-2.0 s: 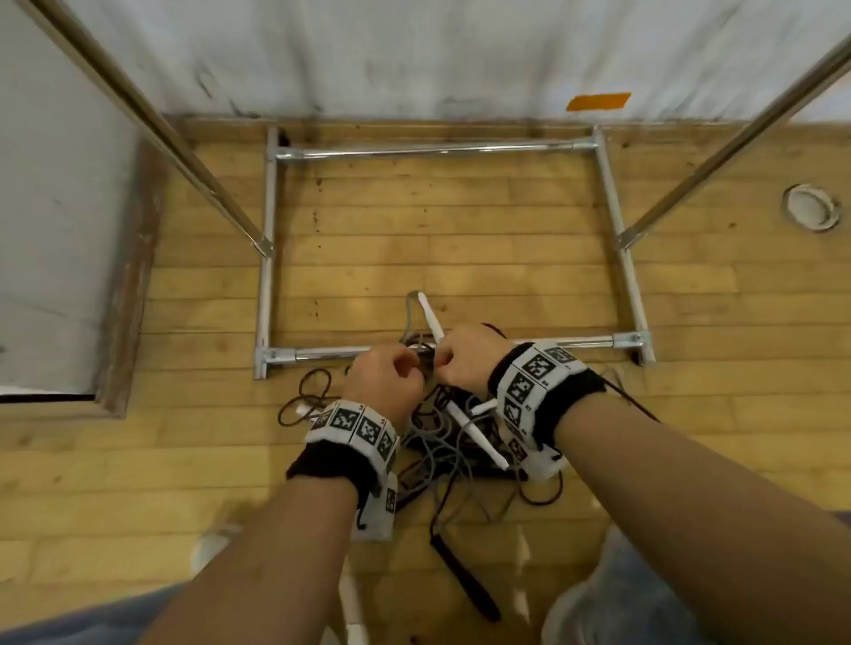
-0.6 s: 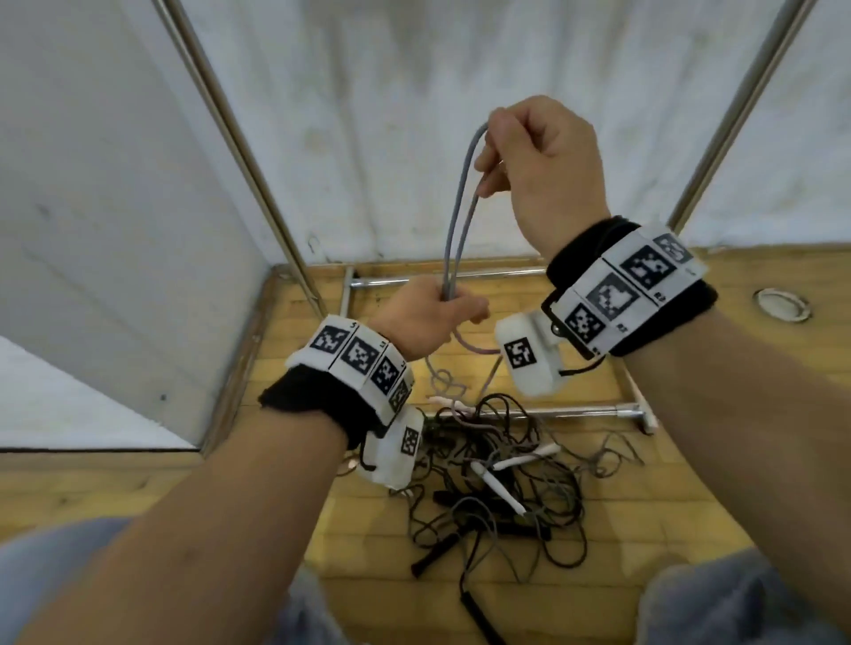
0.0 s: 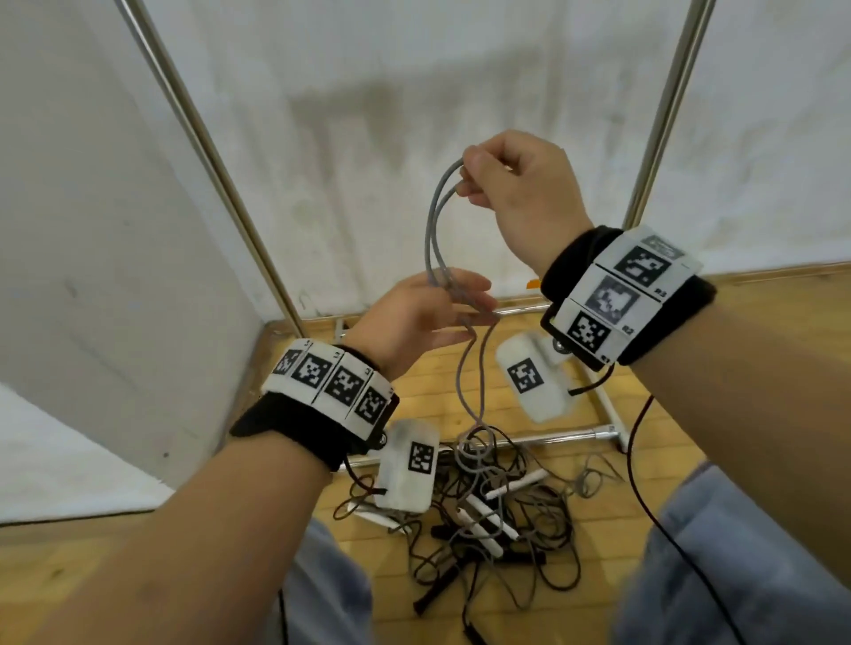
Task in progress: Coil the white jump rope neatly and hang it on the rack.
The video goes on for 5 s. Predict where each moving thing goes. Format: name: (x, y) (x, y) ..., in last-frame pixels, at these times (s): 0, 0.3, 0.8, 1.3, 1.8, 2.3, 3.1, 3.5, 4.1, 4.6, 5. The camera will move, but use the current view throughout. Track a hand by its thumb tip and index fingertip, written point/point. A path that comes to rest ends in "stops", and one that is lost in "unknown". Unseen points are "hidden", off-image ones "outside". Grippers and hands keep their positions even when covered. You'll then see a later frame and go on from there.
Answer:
white-handled jump rope with gray cord: (459, 306) (452, 325) (446, 313) (509, 327) (476, 341) (464, 341) (506, 326) (503, 328) (434, 338) (488, 331) (444, 312)
left hand: (466, 318)/(490, 294) (436, 289)/(454, 309) (398, 268)/(419, 279) (508, 355)/(508, 353) (470, 305)/(480, 321) (385, 246)/(406, 260) (523, 350)/(517, 349) (517, 328)/(515, 346) (406, 287)/(421, 305) (502, 339)/(496, 350) (444, 276)/(450, 295)
right hand: (463, 150)/(460, 171) (467, 305)/(470, 270) (448, 385)/(455, 409) (492, 275)/(493, 294) (493, 277)/(475, 314) (482, 364)/(482, 388) (529, 272)/(513, 277) (513, 265)/(492, 289) (477, 345)/(479, 362) (527, 246)/(516, 254) (457, 368)/(457, 380)

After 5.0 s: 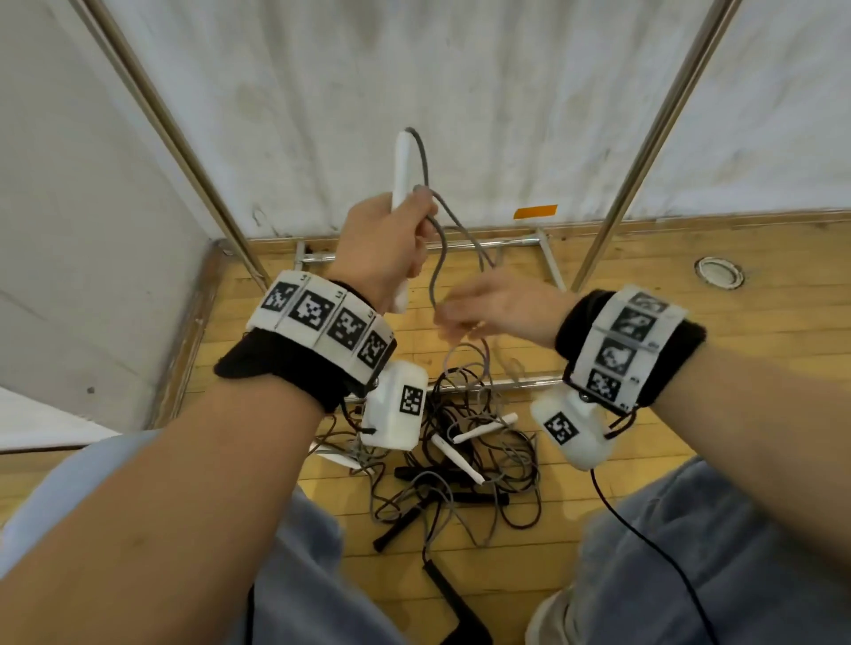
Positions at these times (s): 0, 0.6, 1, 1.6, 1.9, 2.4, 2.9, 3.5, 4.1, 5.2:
white-handled jump rope with gray cord: (419, 239) (325, 216) (428, 262) (429, 245) (368, 223) (463, 261) (460, 263) (399, 248) (459, 281) (428, 257)
left hand: (421, 189)/(429, 216) (295, 138)/(314, 150) (443, 253)/(456, 249) (442, 220)/(446, 228) (362, 175)/(362, 180) (493, 248)/(494, 268) (471, 275)/(465, 296) (405, 189)/(419, 214) (479, 313)/(474, 309) (439, 264)/(430, 282)
right hand: (432, 312)/(431, 327) (427, 341)/(438, 359) (505, 167)/(493, 205) (468, 244)/(465, 256) (439, 363)/(447, 382) (524, 170)/(515, 190) (590, 145)/(586, 152) (440, 304)/(441, 325) (562, 164)/(549, 165) (440, 216)/(474, 260)

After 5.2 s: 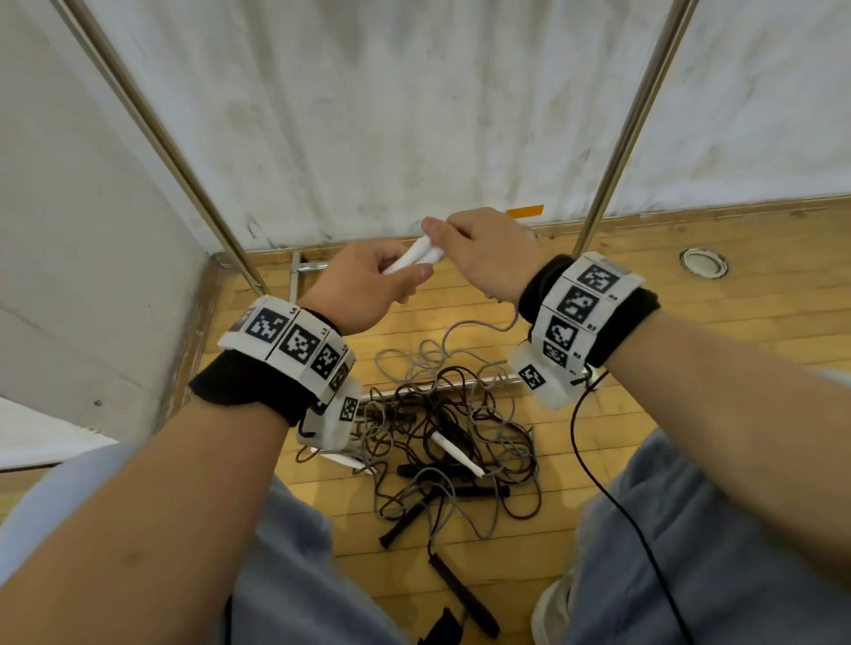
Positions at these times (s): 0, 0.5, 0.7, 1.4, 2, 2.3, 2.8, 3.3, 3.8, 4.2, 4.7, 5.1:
white-handled jump rope with gray cord: (416, 255) (421, 218) (430, 219) (410, 178) (356, 173) (353, 190) (273, 168) (361, 228) (442, 285) (449, 288) (404, 202) (375, 220)
left hand: (427, 262)/(419, 279) (422, 256)/(405, 222) (431, 254)/(418, 256) (415, 197)/(421, 207) (374, 197)/(378, 208) (367, 198)/(379, 204) (304, 182)/(299, 187) (371, 237)/(354, 262) (426, 313)/(417, 307) (424, 304)/(435, 281) (402, 210)/(396, 233) (371, 221)/(350, 234)
right hand: (425, 217)/(459, 256) (484, 143)/(495, 176) (497, 140)/(504, 183) (458, 208)/(452, 224) (433, 241)/(425, 266) (402, 284)/(401, 320) (403, 306)/(436, 320) (449, 221)/(456, 243) (444, 209)/(459, 230) (473, 214)/(510, 224) (431, 247)/(450, 300) (397, 286)/(432, 312)

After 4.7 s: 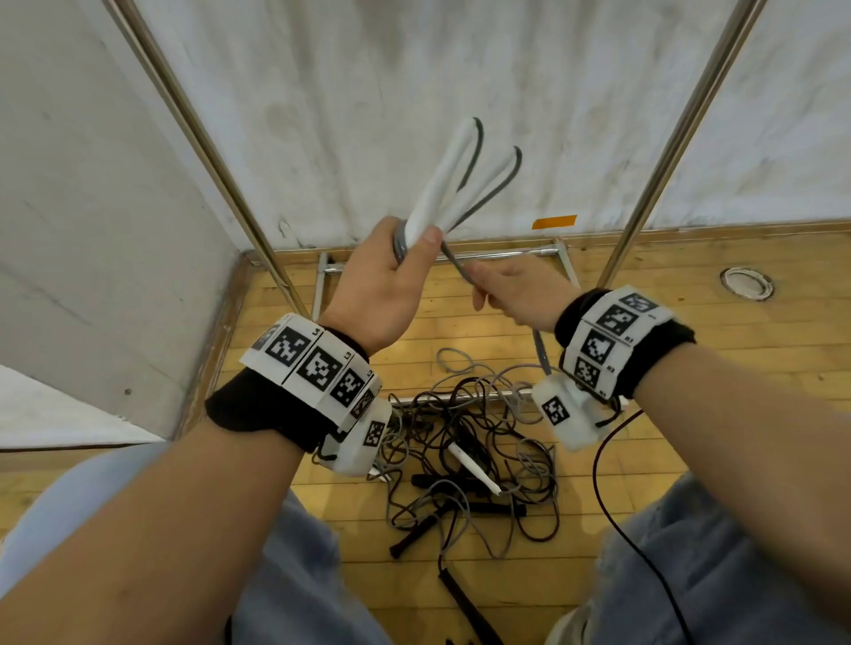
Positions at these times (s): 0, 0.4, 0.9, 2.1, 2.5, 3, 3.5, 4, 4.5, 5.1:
white-handled jump rope with gray cord: (436, 213) (406, 229) (434, 273) (480, 282) (448, 219) (461, 212) (404, 193) (446, 290) (442, 301) (480, 298)
left hand: (434, 221)/(427, 244) (401, 230)/(380, 242) (441, 299)/(402, 285) (455, 319)/(448, 302) (448, 253)/(434, 237) (455, 243)/(442, 234) (392, 227)/(384, 199) (454, 308)/(427, 300) (415, 314)/(404, 304) (463, 326)/(458, 320)
right hand: (461, 260)/(477, 314) (424, 297)/(459, 327) (447, 268)/(464, 307) (500, 273)/(511, 286) (456, 254)/(470, 312) (461, 260)/(462, 272) (455, 247)/(461, 289) (439, 283)/(462, 328) (479, 298)/(508, 317) (496, 250)/(512, 272)

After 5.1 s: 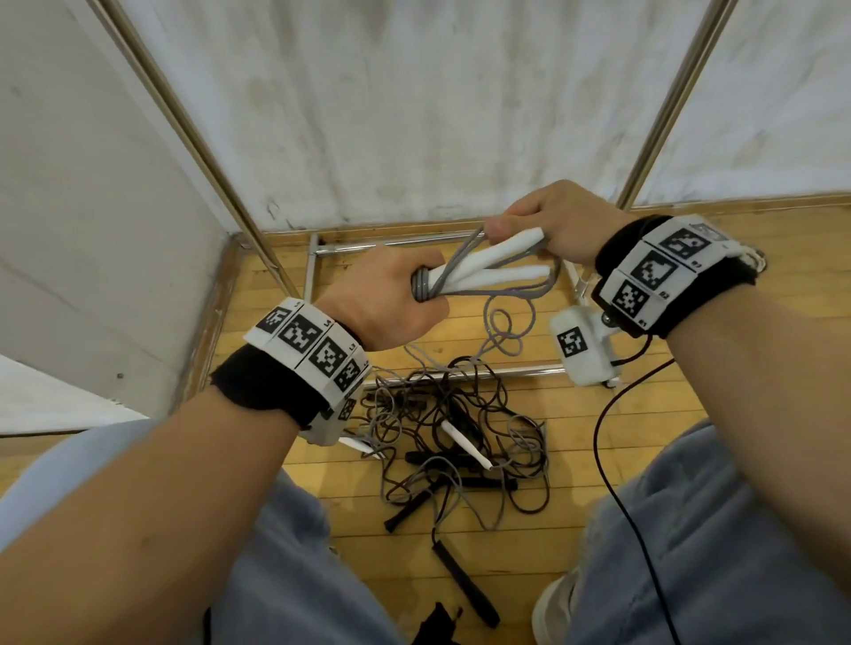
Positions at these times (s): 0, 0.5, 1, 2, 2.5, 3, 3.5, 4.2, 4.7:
white-handled jump rope with gray cord: (463, 273) (428, 213) (440, 203) (410, 260) (459, 285) (466, 250) (413, 195) (378, 161) (401, 257)
left hand: (445, 301)/(441, 294) (429, 236)/(402, 223) (436, 217)/(417, 212) (391, 278)/(388, 260) (446, 299)/(440, 295) (448, 269)/(436, 260) (414, 205)/(405, 203) (378, 169)/(360, 174) (382, 275)/(376, 256)
right hand: (479, 224)/(496, 246) (427, 245)/(446, 294) (467, 239)/(470, 259) (423, 265)/(430, 291) (468, 201)/(511, 235) (462, 246)/(458, 257) (434, 229)/(438, 263) (423, 256)/(422, 285) (426, 263)/(450, 280)

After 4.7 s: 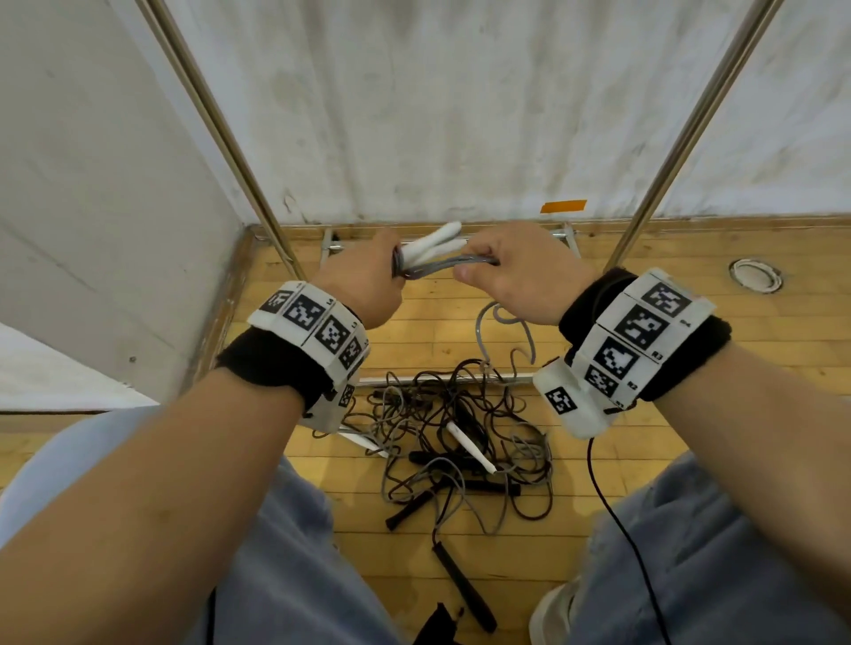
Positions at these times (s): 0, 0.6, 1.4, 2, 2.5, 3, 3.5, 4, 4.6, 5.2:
white-handled jump rope with gray cord: (423, 255) (474, 295) (432, 196) (427, 186) (427, 258) (469, 292) (471, 223) (449, 178) (414, 196) (465, 295)
left hand: (401, 273)/(396, 253) (478, 303)/(455, 307) (431, 201)/(426, 196) (429, 185)/(417, 190) (419, 269)/(406, 249) (475, 301)/(445, 303) (477, 234)/(463, 241) (446, 181)/(439, 181) (417, 200)/(407, 190) (464, 317)/(462, 291)
right hand: (449, 262)/(472, 281) (491, 225)/(547, 237) (446, 241)/(452, 277) (452, 252)/(447, 272) (453, 262)/(482, 282) (473, 232)/(491, 244) (472, 238)/(486, 270) (444, 254)/(432, 277) (441, 227)/(478, 267) (470, 252)/(471, 259)

